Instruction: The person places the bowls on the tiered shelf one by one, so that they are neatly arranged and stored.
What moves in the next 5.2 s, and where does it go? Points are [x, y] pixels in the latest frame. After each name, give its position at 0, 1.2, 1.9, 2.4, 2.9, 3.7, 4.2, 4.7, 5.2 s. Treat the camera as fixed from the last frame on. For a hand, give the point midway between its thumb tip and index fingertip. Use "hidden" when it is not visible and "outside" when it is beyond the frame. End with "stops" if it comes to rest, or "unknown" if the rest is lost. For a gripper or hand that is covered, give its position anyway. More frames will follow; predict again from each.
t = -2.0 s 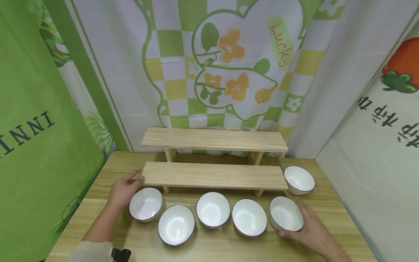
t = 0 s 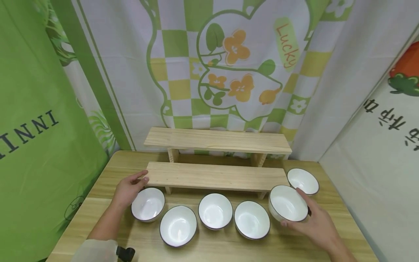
white bowl with dark rim: [288, 205] [266, 182] [252, 170] [243, 163] [234, 158] [216, 150] [205, 147] [196, 145] [189, 140]
right hand: [291, 203] [269, 179] [256, 167] [248, 159] [238, 155] [221, 148] [211, 145] [201, 143] [195, 138]

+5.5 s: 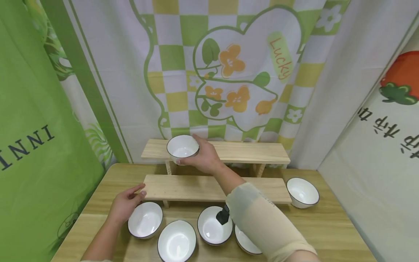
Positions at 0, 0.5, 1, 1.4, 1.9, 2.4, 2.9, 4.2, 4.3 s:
right hand: [189, 146] [186, 143] [185, 141] [186, 140] [191, 142] [196, 144] [203, 145] [224, 150] [224, 151]

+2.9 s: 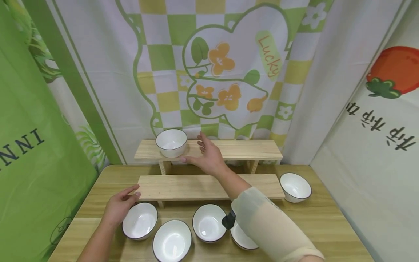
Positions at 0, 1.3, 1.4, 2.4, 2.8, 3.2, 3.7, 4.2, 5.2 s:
right hand: [196, 144] [216, 149] [217, 149] [237, 153] [246, 155] [251, 158] [259, 162] [265, 164] [283, 173]

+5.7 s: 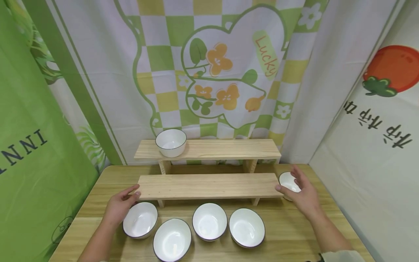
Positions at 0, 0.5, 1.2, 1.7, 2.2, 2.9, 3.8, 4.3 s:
right hand: [288, 174] [294, 178] [299, 182] [298, 183] [298, 185] [299, 185] [304, 184] [306, 184]

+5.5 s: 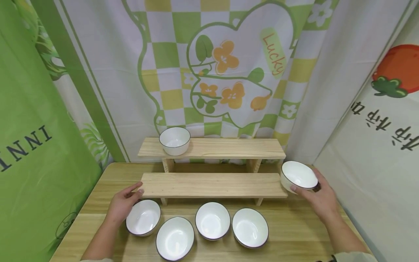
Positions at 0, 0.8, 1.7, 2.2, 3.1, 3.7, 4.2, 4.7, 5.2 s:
white bowl with dark rim: [299, 178] [287, 169] [269, 160] [264, 157] [249, 151] [238, 149] [228, 147] [222, 144] [219, 141]
right hand: [305, 175] [294, 167] [276, 157] [270, 154] [255, 149] [243, 147] [235, 145] [228, 142] [225, 139]

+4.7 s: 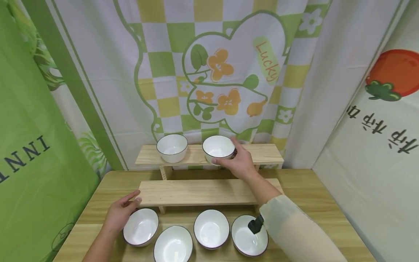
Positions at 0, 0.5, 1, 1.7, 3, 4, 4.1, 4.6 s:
right hand: [225, 148] [222, 144] [220, 143] [223, 144] [249, 166] [255, 189] [255, 191] [256, 203]

